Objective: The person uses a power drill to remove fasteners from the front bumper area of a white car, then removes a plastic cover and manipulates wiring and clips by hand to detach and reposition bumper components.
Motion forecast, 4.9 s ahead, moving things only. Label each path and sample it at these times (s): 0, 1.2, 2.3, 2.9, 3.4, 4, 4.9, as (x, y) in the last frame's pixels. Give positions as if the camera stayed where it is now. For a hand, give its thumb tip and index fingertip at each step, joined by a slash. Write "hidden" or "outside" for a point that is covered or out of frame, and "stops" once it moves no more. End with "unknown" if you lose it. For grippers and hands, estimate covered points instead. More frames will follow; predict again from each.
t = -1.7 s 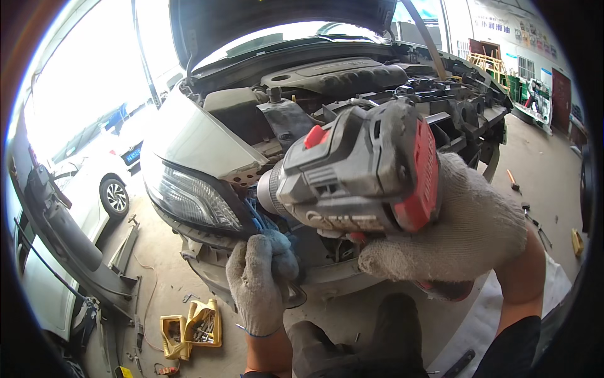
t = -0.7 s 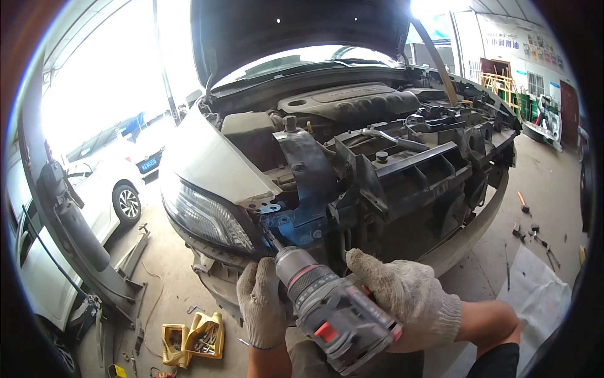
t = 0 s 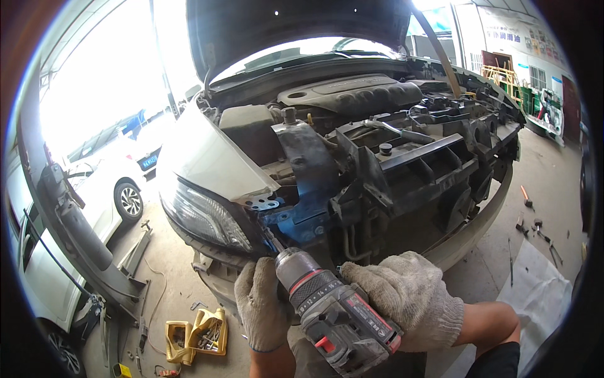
left hand: (290, 277)/(277, 264) (275, 284)/(271, 261) (276, 262)/(279, 280) (283, 276)/(274, 274) (271, 263)/(275, 279) (278, 267)/(274, 269) (282, 262)/(284, 275)

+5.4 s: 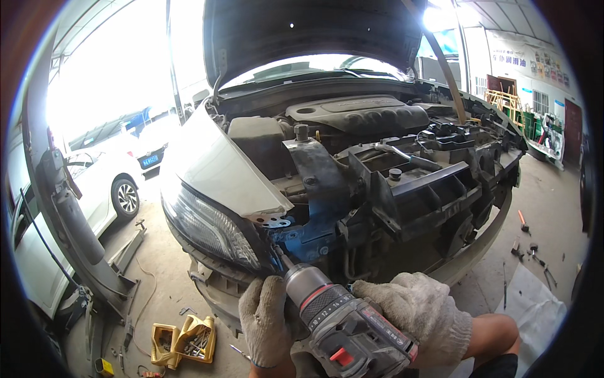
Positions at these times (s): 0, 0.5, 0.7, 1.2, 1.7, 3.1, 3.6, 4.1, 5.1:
grey and red cordless drill: (348, 329) (350, 327) (351, 326) (356, 321) (352, 328) (414, 345) (457, 318) stops
left hand: (286, 301)/(280, 278) (280, 279)/(280, 291) (275, 275)/(285, 296) (277, 274)/(289, 293) (277, 276)/(281, 290) (284, 275)/(289, 267) (346, 377)/(342, 373) (257, 299)/(254, 295) (224, 281)/(214, 268)
right hand: (365, 344)/(357, 293) (359, 356)/(359, 287) (358, 348)/(369, 280) (355, 343)/(376, 272) (348, 346)/(364, 283) outside (435, 351)/(433, 346) (420, 360)/(422, 360) outside/(418, 376)

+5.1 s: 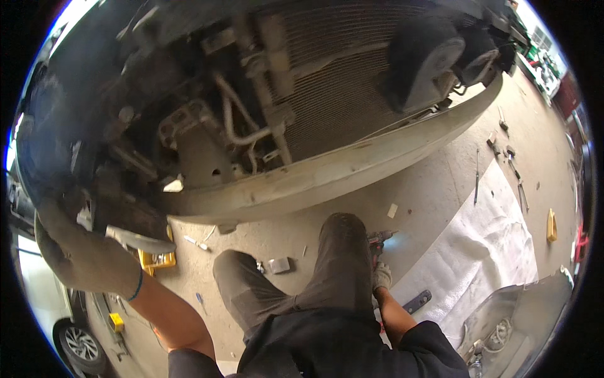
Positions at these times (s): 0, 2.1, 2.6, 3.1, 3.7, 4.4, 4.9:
thin metal wire: hidden hidden (169, 348) (126, 294) (150, 278) (137, 286) (146, 300)
left hand: (49, 214)/(50, 199) (182, 342)/(180, 342) (170, 350)/(173, 352) (108, 293)/(109, 292) (134, 279)/(135, 276) (110, 267)/(108, 260) (114, 259)/(112, 253)

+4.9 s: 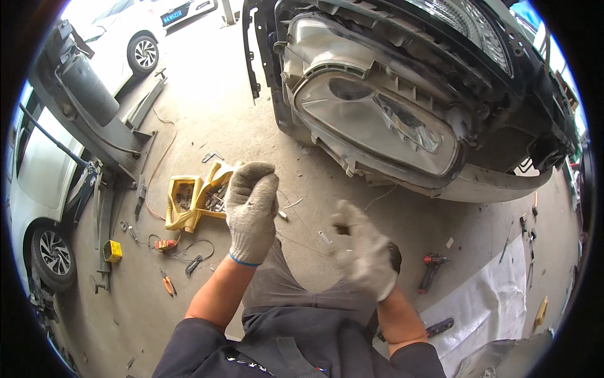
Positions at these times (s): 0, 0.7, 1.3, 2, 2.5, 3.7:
thin metal wire: (302, 244) (307, 223) (295, 237) (288, 241) (282, 220) (270, 218)
left hand: (269, 176)/(268, 168) (276, 183)/(297, 175) (259, 175)/(272, 172) (254, 184)/(262, 178) (242, 179)/(247, 174) (186, 179)/(200, 159)
right hand: (332, 239)/(335, 217) (313, 240)/(298, 239) (309, 250)/(295, 240) (297, 251)/(302, 243) (308, 233)/(306, 231) (302, 231)/(304, 215)

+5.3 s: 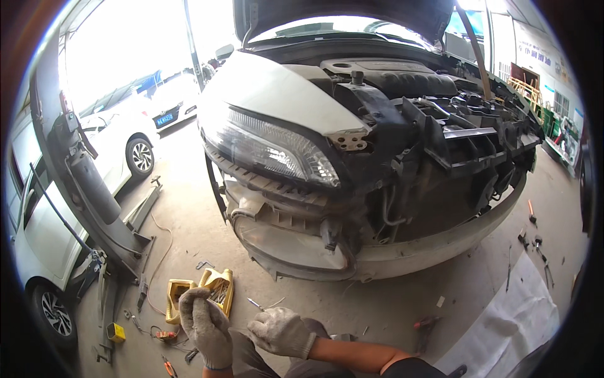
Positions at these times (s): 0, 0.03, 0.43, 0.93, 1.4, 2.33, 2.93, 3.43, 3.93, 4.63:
thin metal wire: (238, 328) (238, 327) (256, 317) (269, 315) (284, 312) (268, 310) (266, 314) (272, 313) (272, 321) (274, 316)
left hand: (198, 298)/(202, 295) (200, 297)/(205, 294) (226, 286)/(228, 283) (284, 308)/(287, 309) (266, 306)/(270, 305) (258, 308)/(258, 309) (255, 303)/(260, 309) (264, 304)/(268, 311) (268, 309)/(269, 321) (269, 306)/(272, 318)
right hand: (252, 334)/(254, 328) (255, 334)/(257, 327) (269, 324)/(275, 321) (295, 321)/(294, 316) (296, 316)/(294, 306) (281, 308)/(275, 312) (279, 318)/(282, 318) (279, 319)/(278, 317) (275, 326)/(282, 323) (277, 326)/(280, 322)

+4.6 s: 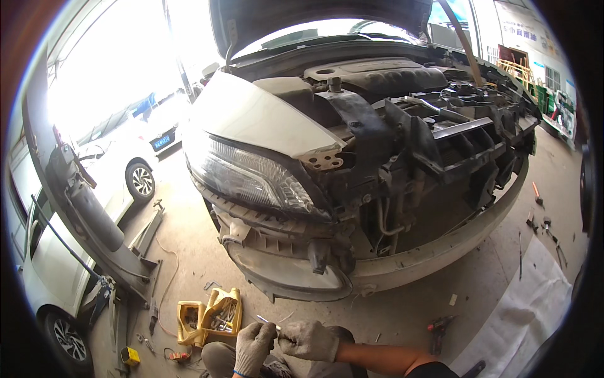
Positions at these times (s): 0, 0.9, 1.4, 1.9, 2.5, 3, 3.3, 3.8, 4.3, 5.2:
thin metal wire: (277, 334) (281, 334) (268, 323) (271, 334) (270, 334) (284, 340) (293, 347) (304, 343) (325, 348) hidden
left hand: (271, 324)/(275, 335) (271, 322)/(280, 334) (244, 320)/(242, 299) (215, 316)/(231, 329) (205, 314)/(230, 330) (264, 343)/(279, 355) (276, 350)/(284, 361) (279, 339)/(291, 346) (307, 332)/(311, 344) (284, 333)/(295, 338)
right hand: (281, 343)/(284, 339) (289, 340)/(286, 336) (301, 338)/(297, 336) (310, 338)/(307, 341) (314, 337)/(310, 339) (291, 340)/(287, 335) (307, 343)/(304, 338) (323, 349)/(318, 350) (346, 347)/(342, 346) (335, 353)/(321, 355)

